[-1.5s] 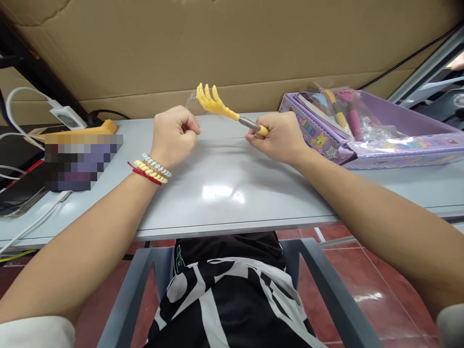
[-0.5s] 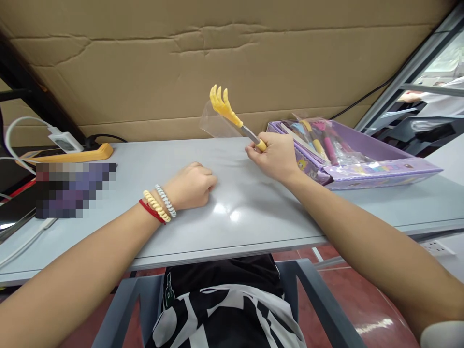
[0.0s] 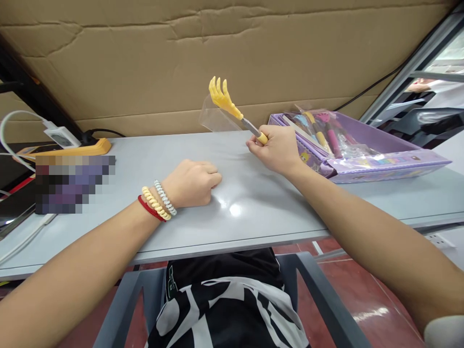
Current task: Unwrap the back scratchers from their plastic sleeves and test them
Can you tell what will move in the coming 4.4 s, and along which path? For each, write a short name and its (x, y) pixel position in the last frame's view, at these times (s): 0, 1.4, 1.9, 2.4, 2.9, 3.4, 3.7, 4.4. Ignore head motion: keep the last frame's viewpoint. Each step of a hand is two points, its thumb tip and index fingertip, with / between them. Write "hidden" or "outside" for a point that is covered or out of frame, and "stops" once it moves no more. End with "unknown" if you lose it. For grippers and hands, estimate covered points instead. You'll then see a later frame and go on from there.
yellow back scratcher: (251, 127) (225, 153) (220, 161) (247, 129) (230, 145) (228, 172) (227, 181) (232, 172)
clear plastic sleeve with pink header: (220, 119) (204, 134) (191, 139) (203, 131) (208, 156) (226, 156) (221, 158) (198, 156)
left hand: (203, 186)/(206, 190) (211, 170)/(216, 162) (209, 155)/(211, 163) (182, 137)/(186, 132) (194, 154)/(199, 133) (207, 172)/(222, 147) (212, 175)/(215, 173) (196, 165)/(196, 146)
right hand: (251, 143)/(261, 149) (233, 161)/(239, 166) (222, 168)/(231, 170) (235, 141)/(243, 157) (217, 175)/(217, 169) (239, 169)/(230, 175) (242, 171)/(228, 176) (244, 167)/(233, 171)

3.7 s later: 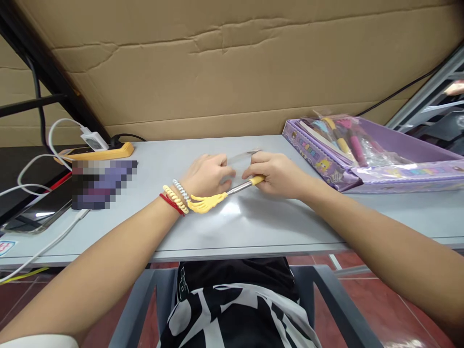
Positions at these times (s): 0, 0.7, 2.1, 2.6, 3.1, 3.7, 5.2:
yellow back scratcher: (244, 186) (248, 176) (271, 157) (271, 160) (258, 164) (266, 165) (261, 162)
clear plastic sleeve with pink header: (238, 162) (214, 160) (182, 158) (183, 157) (176, 171) (180, 175) (205, 138)
left hand: (228, 179)/(231, 177) (212, 169)/(212, 150) (211, 164)/(217, 167) (211, 161)/(217, 162) (218, 160)/(221, 164) (230, 166)/(232, 173) (212, 150)/(219, 154)
right hand: (259, 176)/(244, 181) (261, 172)/(249, 176) (267, 161)/(286, 169) (266, 165)/(286, 175) (259, 169)/(262, 169) (265, 172)/(267, 175) (258, 168)/(260, 172)

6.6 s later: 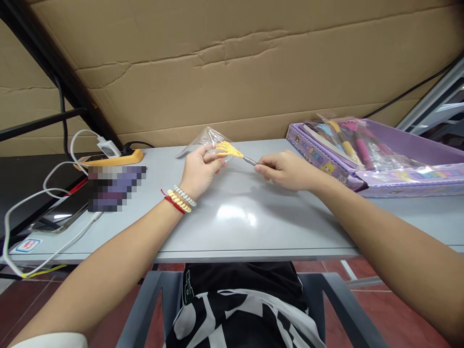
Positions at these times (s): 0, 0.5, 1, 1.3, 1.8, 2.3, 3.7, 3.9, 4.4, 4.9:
yellow back scratcher: (256, 164) (253, 163) (249, 165) (247, 167) (242, 169) (245, 164) (229, 160) (234, 162) (240, 169) (239, 168)
clear plastic sleeve with pink header: (205, 141) (210, 142) (213, 143) (209, 141) (202, 141) (207, 144) (212, 145) (222, 143) (231, 146) (231, 147)
left hand: (226, 161)/(221, 147) (232, 164)/(228, 155) (240, 177)/(238, 163) (238, 172)/(229, 155) (228, 164)/(220, 154) (234, 171)/(230, 158) (234, 177)/(233, 164) (236, 182)/(234, 165) (239, 186)/(236, 168) (241, 185)/(238, 167)
right hand: (255, 168)/(263, 178) (253, 167)/(261, 177) (245, 169)/(254, 182) (242, 176)/(251, 159) (256, 201)/(237, 168) (246, 178)/(246, 174) (255, 205)/(241, 173) (256, 206)/(244, 182) (253, 197)/(247, 184) (250, 204)/(244, 181)

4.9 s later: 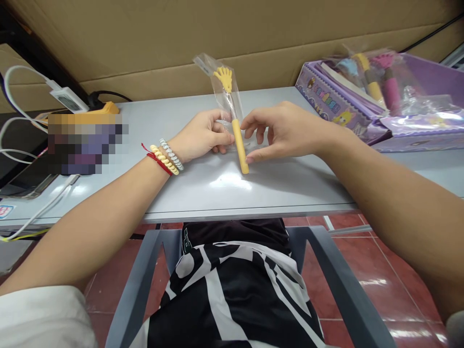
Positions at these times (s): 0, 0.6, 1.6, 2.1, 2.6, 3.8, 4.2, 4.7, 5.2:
yellow back scratcher: (234, 119) (232, 116) (227, 102) (238, 101) (235, 110) (238, 114) (237, 114) (235, 119) (215, 104)
clear plastic sleeve with pink header: (224, 88) (220, 85) (217, 83) (230, 101) (231, 111) (235, 116) (236, 115) (233, 115) (210, 92)
left hand: (236, 141)/(233, 120) (236, 134)/(233, 121) (232, 127)/(233, 110) (241, 146)/(247, 125) (239, 143)/(241, 131) (246, 155)/(244, 148) (254, 130)/(248, 149) (237, 102)/(237, 124) (224, 96)/(206, 91)
right hand: (246, 162)/(239, 136) (244, 174)/(219, 127) (241, 164)/(230, 105) (243, 143)/(237, 99) (251, 131)/(232, 117) (242, 137)/(232, 115) (242, 145)/(229, 114) (247, 150)/(222, 123) (243, 149)/(230, 94)

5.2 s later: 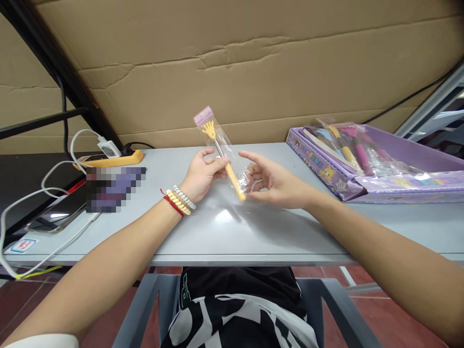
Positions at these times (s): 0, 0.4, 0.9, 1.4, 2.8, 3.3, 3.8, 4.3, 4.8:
yellow back scratcher: (225, 161) (223, 163) (222, 156) (215, 150) (310, 120) (255, 144) (241, 171) (248, 177) (251, 174)
clear plastic sleeve with pink header: (222, 155) (220, 158) (216, 148) (201, 139) (199, 157) (226, 175) stops
left hand: (232, 157)/(217, 151) (226, 158)/(215, 152) (233, 161)/(223, 157) (232, 155)/(221, 156) (157, 144)/(158, 143) (204, 142)/(207, 148) (216, 151)/(198, 163) (217, 166)/(202, 176) (219, 167)/(204, 173)
right hand: (247, 197)/(236, 154) (240, 202)/(235, 154) (244, 192)/(234, 163) (248, 179)/(252, 178) (346, 105)/(353, 112) (296, 127)/(300, 128) (250, 176)/(259, 180) (250, 178)/(270, 186) (253, 176)/(267, 183)

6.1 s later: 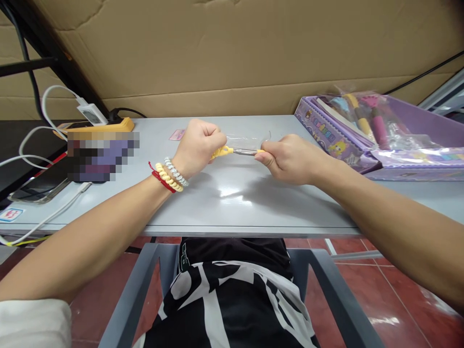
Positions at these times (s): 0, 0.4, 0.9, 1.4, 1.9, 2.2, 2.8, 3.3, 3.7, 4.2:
yellow back scratcher: (254, 152) (255, 153) (255, 150) (256, 148) (263, 131) (282, 113) (271, 120) (288, 95) (271, 105) (272, 118)
clear plastic sleeve with pink header: (228, 138) (228, 138) (228, 138) (228, 138) (228, 138) (228, 138) (223, 138) (228, 126) (230, 94) (229, 107)
left hand: (223, 143)/(206, 147) (224, 142)/(206, 148) (228, 135)/(208, 143) (228, 138)/(214, 147) (220, 122)/(217, 128) (224, 151)/(221, 141) (233, 163)/(234, 156) (235, 133)/(212, 112) (234, 127)/(218, 115) (235, 131)/(222, 128)
right hand: (253, 156)/(266, 165) (252, 156)/(263, 165) (254, 156)/(266, 163) (263, 157)/(260, 157) (274, 142)/(275, 143) (275, 128)/(286, 140) (267, 155)/(278, 143) (251, 146)/(285, 142) (245, 159)/(276, 149) (248, 166)/(278, 156)

